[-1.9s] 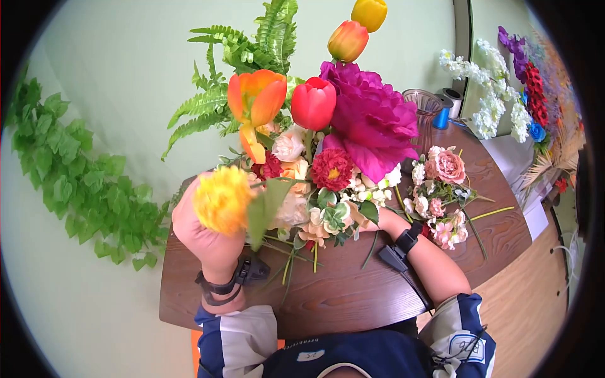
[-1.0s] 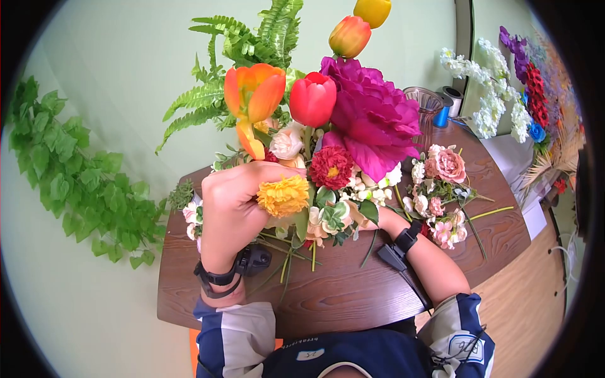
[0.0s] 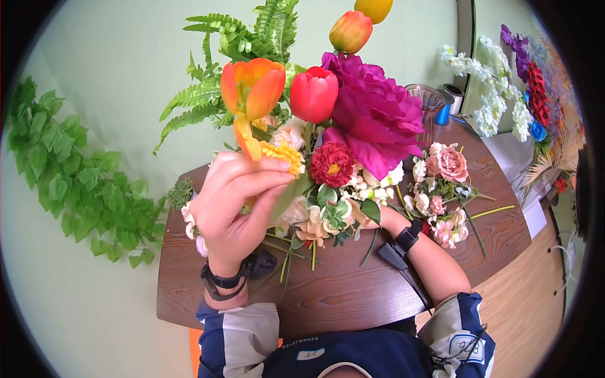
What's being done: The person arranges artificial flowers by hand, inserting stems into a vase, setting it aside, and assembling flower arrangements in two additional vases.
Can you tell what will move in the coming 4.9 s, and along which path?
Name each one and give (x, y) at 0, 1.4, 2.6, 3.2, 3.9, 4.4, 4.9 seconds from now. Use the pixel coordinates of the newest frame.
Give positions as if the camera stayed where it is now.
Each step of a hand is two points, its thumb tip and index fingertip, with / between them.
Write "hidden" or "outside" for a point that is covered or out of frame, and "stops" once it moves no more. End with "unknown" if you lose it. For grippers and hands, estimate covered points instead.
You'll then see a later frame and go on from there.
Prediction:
yellow pompom flower stem: (283, 158) (289, 167) (240, 161) (257, 146) (298, 161) (296, 167) (295, 166)
left hand: (280, 179)/(278, 170) (302, 176)/(292, 142) (261, 166)/(235, 125) (272, 150)/(254, 125) (307, 187)/(299, 145) (275, 172)/(263, 156) (290, 183)/(288, 174)

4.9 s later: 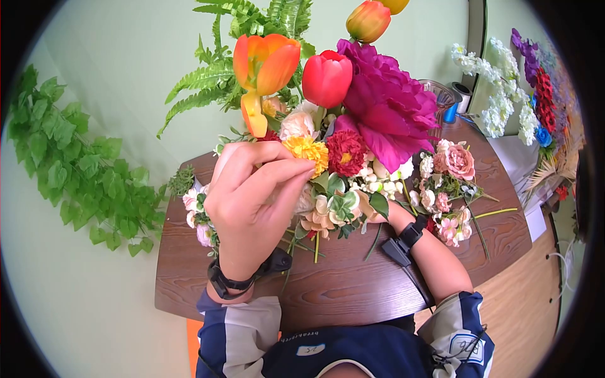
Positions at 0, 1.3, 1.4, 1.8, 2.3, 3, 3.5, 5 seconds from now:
dark red pompom flower stem: (311, 234) (311, 234) (311, 234) (311, 234) (311, 234) (311, 234) (311, 234) (262, 226)
left hand: (301, 172)/(300, 162) (280, 265)/(276, 249) (283, 258)/(279, 245) (283, 212)/(287, 196) (264, 271)/(263, 263) (259, 240)/(260, 237) (239, 231)/(237, 230) (234, 233)/(239, 229)
right hand: (346, 224)/(332, 191) (350, 207)/(339, 190) (351, 204)/(341, 190) (355, 204)/(345, 192) (354, 203)/(345, 190) (351, 204)/(342, 188) (350, 220)/(339, 191) (347, 220)/(338, 193)

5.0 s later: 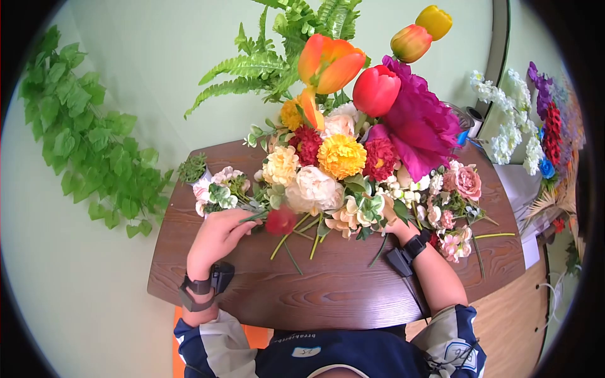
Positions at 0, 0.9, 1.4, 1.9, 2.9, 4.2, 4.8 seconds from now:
dark red pompom flower stem: (280, 221) hidden hidden hidden (293, 222) (379, 217) hidden
left hand: (248, 225)/(253, 221) (125, 215)/(168, 200) (275, 130)/(298, 129) (193, 222)/(240, 172) (353, 193)/(358, 176) (330, 158)/(342, 156) (264, 149)/(286, 140)

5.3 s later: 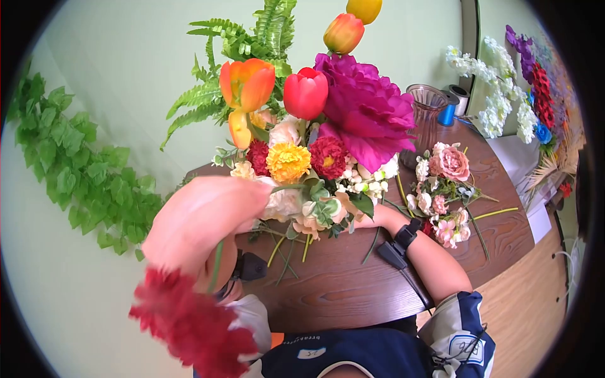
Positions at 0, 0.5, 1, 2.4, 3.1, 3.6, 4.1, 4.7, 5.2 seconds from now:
dark red pompom flower stem: (192, 323) (275, 203) (279, 198) (318, 185) (308, 187) stops
left hand: (223, 198)/(243, 198) (273, 188)/(283, 188) (315, 212)/(281, 164) (322, 201)/(314, 184) (299, 213)/(294, 187) (288, 218)/(291, 193) stops

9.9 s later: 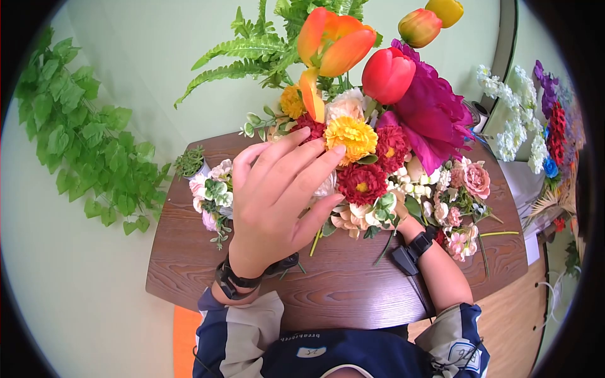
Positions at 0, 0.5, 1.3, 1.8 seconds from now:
right hand: (357, 222)/(344, 195) (359, 210)/(345, 197) (361, 222)/(347, 194) (371, 200)/(346, 194)

